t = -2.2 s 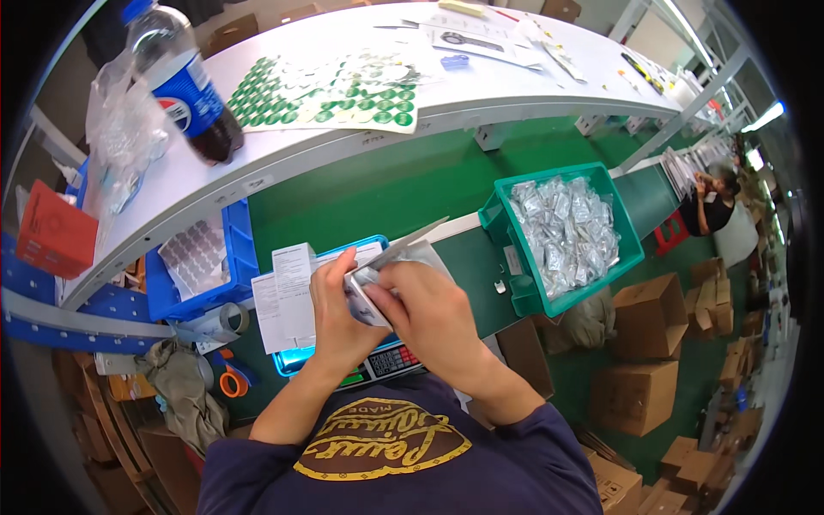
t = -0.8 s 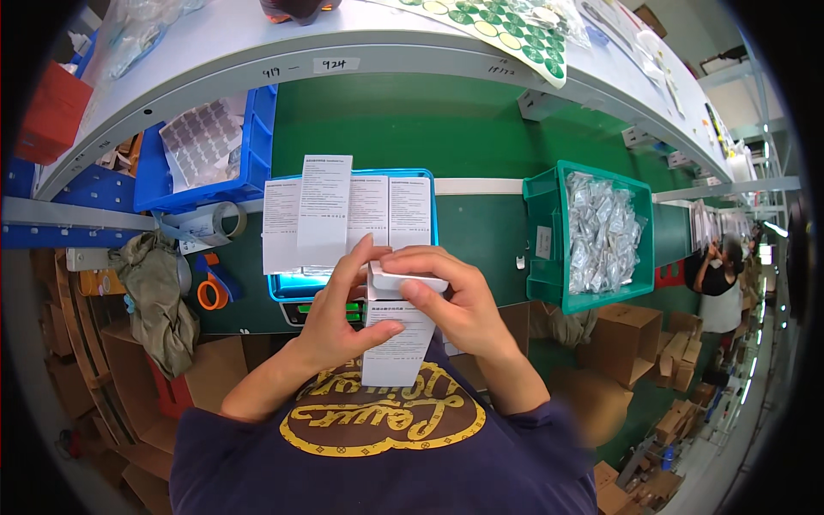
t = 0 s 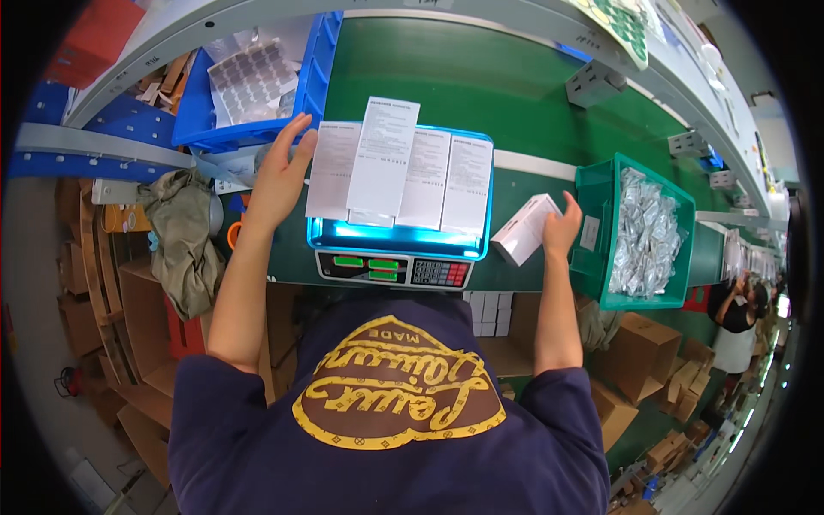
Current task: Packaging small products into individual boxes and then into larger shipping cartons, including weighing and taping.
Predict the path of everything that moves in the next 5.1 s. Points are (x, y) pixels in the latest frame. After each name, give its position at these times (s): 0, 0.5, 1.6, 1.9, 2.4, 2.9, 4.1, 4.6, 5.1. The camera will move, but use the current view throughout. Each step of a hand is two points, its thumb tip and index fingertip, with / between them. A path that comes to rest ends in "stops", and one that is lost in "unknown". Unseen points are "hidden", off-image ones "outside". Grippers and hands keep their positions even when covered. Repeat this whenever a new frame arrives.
row of five white boxes: (397, 174) (397, 174) (388, 177) (377, 189) (548, 394) (531, 349) (470, 304) (471, 300) hidden
left hand: (307, 136)/(303, 118) (279, 123)/(283, 108) (302, 180)/(296, 144) (296, 202)/(290, 171) (455, 420)/(475, 316) (488, 317)/(479, 300) (470, 264)/(465, 253) (473, 272)/(472, 269) (450, 334)/(462, 331)
right hand: (557, 205)/(560, 191) (479, 174)/(480, 153) (459, 182)/(484, 177) (470, 192)/(486, 191) (597, 444)/(598, 421) (553, 369)/(555, 361) (467, 337)/(464, 339) (465, 325)/(465, 312) (515, 258)/(539, 247)

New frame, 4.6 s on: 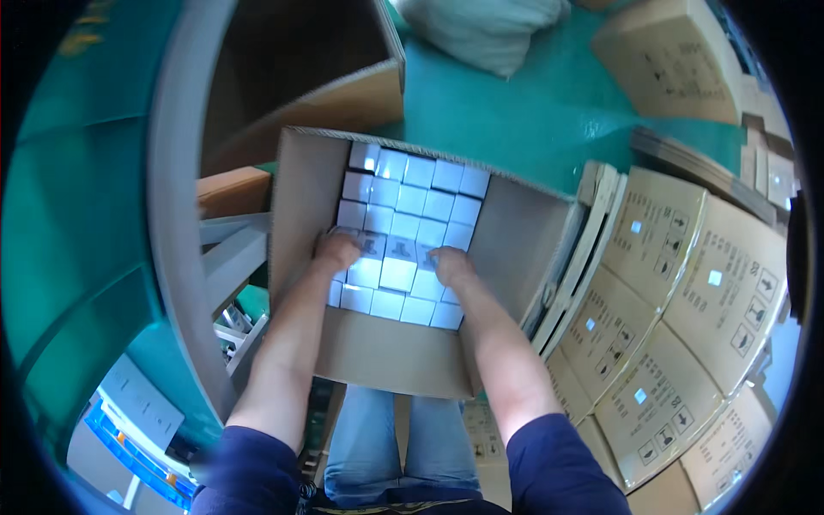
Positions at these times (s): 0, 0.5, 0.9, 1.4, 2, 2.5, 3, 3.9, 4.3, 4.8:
white product box: (139, 402) (139, 402) (104, 459) (182, 485) stops
white product box: hidden (71, 390) (71, 390) (71, 390) (42, 387) hidden outside outside (165, 465) (172, 463)
left hand: (354, 243)/(356, 236) (300, 508)/(294, 503) (181, 513)/(173, 506) (101, 379)/(103, 362) (67, 388)/(39, 379) unknown
right hand: (448, 267)/(429, 255) (173, 415)/(146, 359) (130, 475)/(78, 435) unknown

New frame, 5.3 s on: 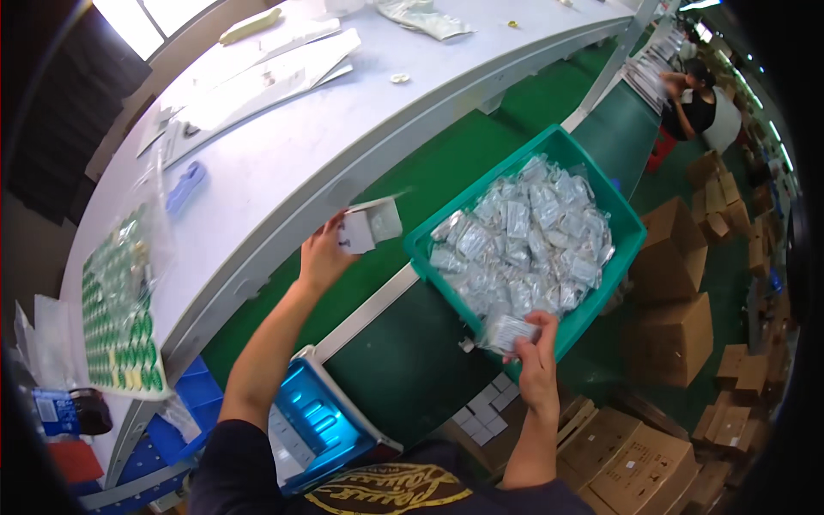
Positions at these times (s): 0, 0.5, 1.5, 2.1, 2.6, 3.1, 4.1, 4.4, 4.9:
white product box: (371, 224) (249, 462) outside (304, 436) (286, 426) stops
white product box: (491, 103) (491, 103) (491, 103) (491, 103) (491, 103) (454, 134) (292, 375) (307, 486) outside
small clear parts bag: hidden hidden hidden hidden hidden (520, 287) (368, 440) (293, 492) hidden
left hand: (360, 249)/(346, 211) (307, 427)/(235, 393) outside/(289, 488) (283, 454)/(254, 436) (300, 339)/(287, 312) (480, 118)/(447, 108) (324, 413)/(262, 372) (323, 510)/(253, 477) outside/(299, 512)
right hand: (517, 335)/(525, 321) (296, 442)/(263, 426) (313, 512)/(303, 500) (285, 398)/(282, 389) (511, 292)/(518, 262) (516, 291)/(526, 278) (298, 421)/(280, 412) outside/(291, 480) outside

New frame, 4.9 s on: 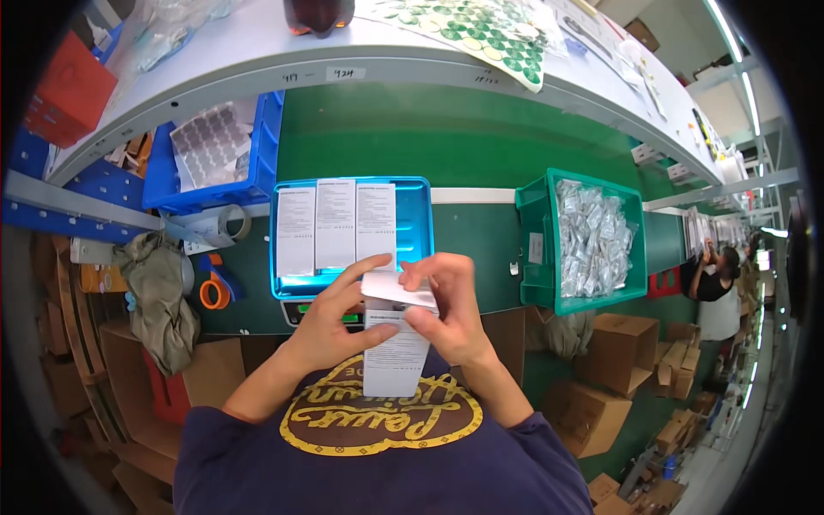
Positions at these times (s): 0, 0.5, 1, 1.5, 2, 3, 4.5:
white product box: (397, 335) (384, 355) (449, 273) (412, 226) stops
light blue label sheet: (200, 228) (200, 228) (200, 228) hidden hidden (223, 214) (258, 341)
left hand: (394, 331)/(392, 291) (377, 345)/(365, 288) (357, 273)/(350, 229) (325, 256)/(328, 222) (430, 228)/(444, 211) (193, 233)/(194, 230) (244, 360)/(253, 328)
right hand: (408, 314)/(417, 293) (388, 342)/(371, 308) (471, 231)/(467, 216) (497, 200)/(499, 190) (552, 238)/(568, 222) (328, 281)/(320, 265) (256, 345)/(256, 322)

